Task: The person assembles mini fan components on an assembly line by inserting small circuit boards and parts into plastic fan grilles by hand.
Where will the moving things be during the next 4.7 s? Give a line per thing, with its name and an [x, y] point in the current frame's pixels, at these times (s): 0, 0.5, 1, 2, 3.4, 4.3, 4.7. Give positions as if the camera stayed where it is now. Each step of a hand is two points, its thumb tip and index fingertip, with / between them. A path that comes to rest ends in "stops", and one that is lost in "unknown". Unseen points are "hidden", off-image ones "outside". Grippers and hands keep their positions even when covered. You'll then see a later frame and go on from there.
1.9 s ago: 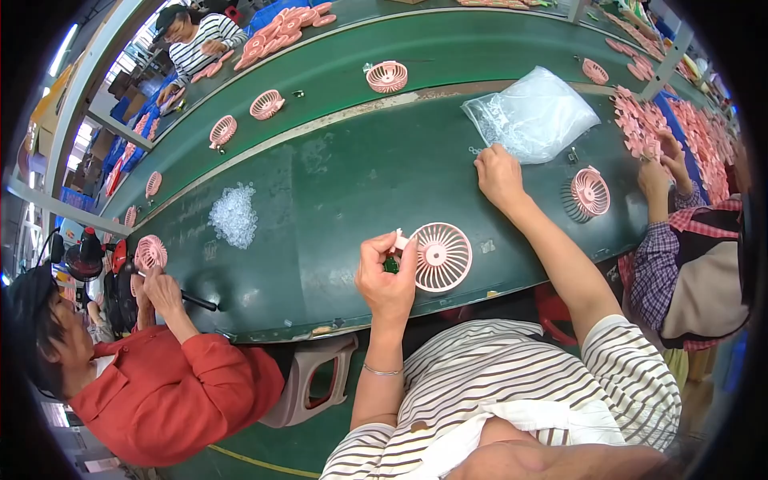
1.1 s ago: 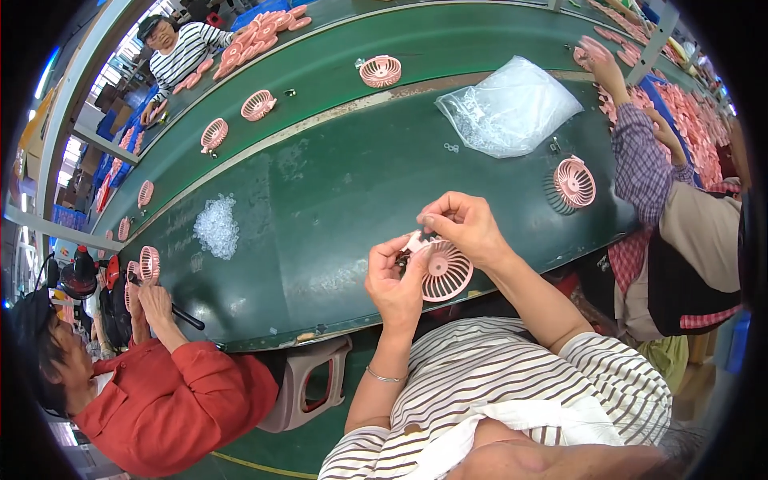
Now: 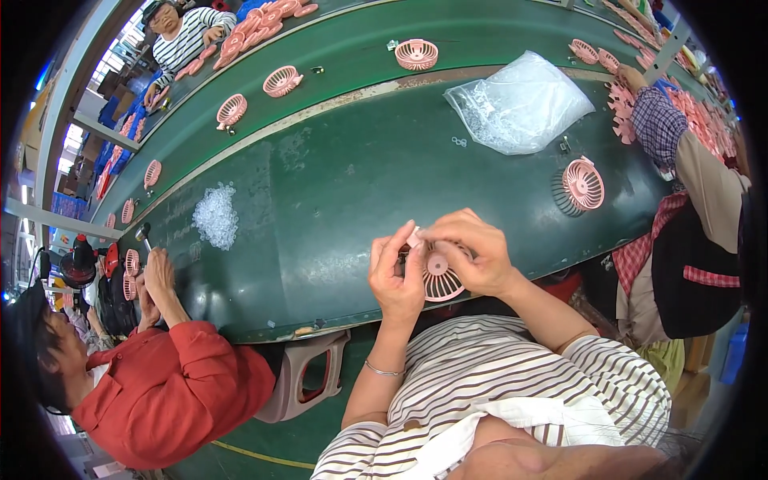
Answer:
pink fan grille with wired circuit board: [438, 266] [491, 223] [568, 166] [571, 180] stops
pink fan grille with wired circuit board: [416, 54] [416, 54] [425, 49] [435, 233] [447, 253] [444, 255] [438, 256]
left hand: [420, 246]/[411, 227] [432, 191]/[425, 170] [421, 66]/[417, 56] [411, 213]/[399, 196] [435, 231]/[416, 222] [433, 234]/[416, 224] [428, 232]/[409, 220]
right hand: [445, 238]/[439, 229] [499, 200]/[488, 186] [550, 176]/[549, 159] [472, 150]/[475, 153] [436, 210]/[435, 202] [433, 212]/[427, 211] [434, 223]/[420, 214]

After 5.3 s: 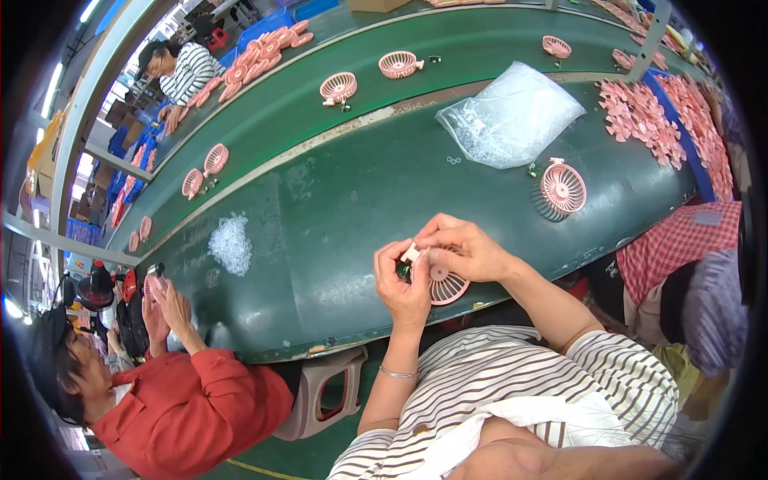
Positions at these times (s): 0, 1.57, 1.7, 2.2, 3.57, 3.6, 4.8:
pink fan grille with wired circuit board: [442, 275] [566, 186] stops
pink fan grille with wired circuit board: [398, 64] [407, 68] [406, 85] [431, 171] [463, 270] [462, 271] [437, 295]
pink fan grille with wired circuit board: [338, 88] [357, 86] [343, 104] [351, 186] [344, 185] stops
left hand: [424, 250]/[407, 239] [374, 82]/[374, 83] [370, 100]/[374, 103] [381, 208]/[395, 187] [431, 249]/[420, 238] [432, 251]/[419, 237] [427, 263]/[411, 250]
right hand: [436, 249]/[422, 245] [450, 158]/[451, 154] [453, 153]/[455, 149] [459, 157]/[457, 154] [450, 227]/[450, 221] [450, 228]/[450, 223] [438, 252]/[431, 242]

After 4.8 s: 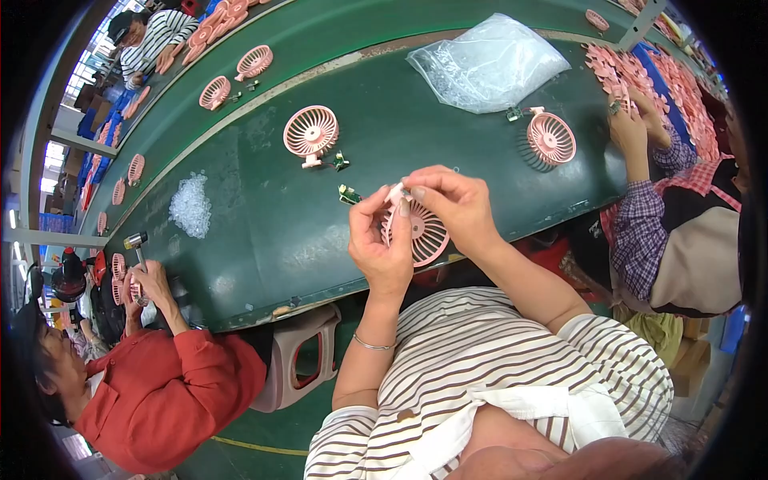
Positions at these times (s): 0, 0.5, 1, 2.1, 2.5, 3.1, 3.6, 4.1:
pink fan grille with wired circuit board: [416, 232] [412, 231] [501, 177] [523, 158] stops
pink fan grille with wired circuit board: [311, 131] [311, 131] [311, 131] [355, 228] [365, 225] [419, 248] [414, 267] [415, 266]
left hand: [403, 205]/[384, 191] [392, 205]/[385, 185] [319, 196]/[309, 170] [346, 245]/[303, 232] [350, 244]/[315, 236] [391, 242]/[379, 220] [394, 245]/[377, 223] [395, 239]/[377, 226]
right hand: [414, 192]/[406, 182] [413, 204]/[399, 185] [511, 149]/[506, 139] [452, 175]/[453, 169] [464, 152]/[466, 148] [414, 205]/[408, 192] [399, 216]/[395, 207] [398, 219]/[393, 212]

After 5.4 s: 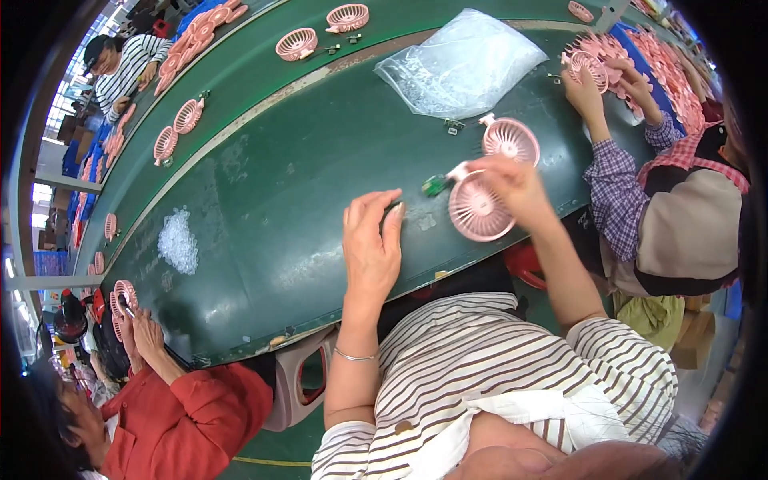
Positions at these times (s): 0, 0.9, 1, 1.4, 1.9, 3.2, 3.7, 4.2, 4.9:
pink fan grille with wired circuit board: [482, 205] [541, 161] [545, 164] [550, 156] stops
pink fan grille with wired circuit board: [348, 18] [348, 18] [348, 18] [348, 18] [397, 17] [388, 171] [432, 193] [445, 227] [441, 225]
pink fan grille with wired circuit board: [296, 44] [296, 44] [296, 44] [296, 44] [349, 39] [292, 216] stops
left hand: [401, 209]/[399, 194] [473, 146]/[474, 132] [494, 139]/[493, 123] [447, 144]/[440, 143] [395, 35]/[386, 22] [368, 160]/[376, 142] [410, 210]/[378, 192] [416, 211]/[400, 193] [427, 213]/[403, 194]
right hand: [483, 178]/[468, 169] [517, 130]/[513, 113] [523, 132]/[515, 116] [493, 129]/[490, 117] [411, 165]/[408, 156] [425, 146]/[422, 145] [437, 164]/[435, 158] [427, 180]/[426, 176] [423, 177]/[422, 175]

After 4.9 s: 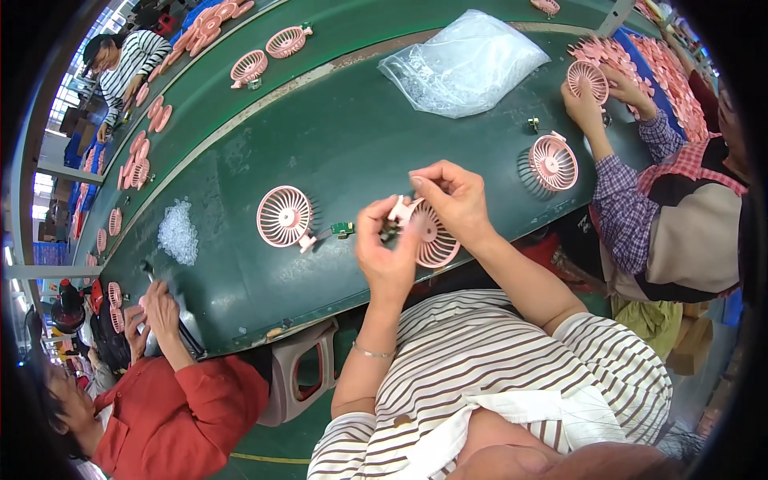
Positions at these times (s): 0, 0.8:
pink fan grille with wired circuit board: [428, 234] [416, 245]
left hand: [416, 218]/[392, 199] [401, 227]/[379, 216]
right hand: [415, 181]/[414, 178] [406, 193]/[401, 194]

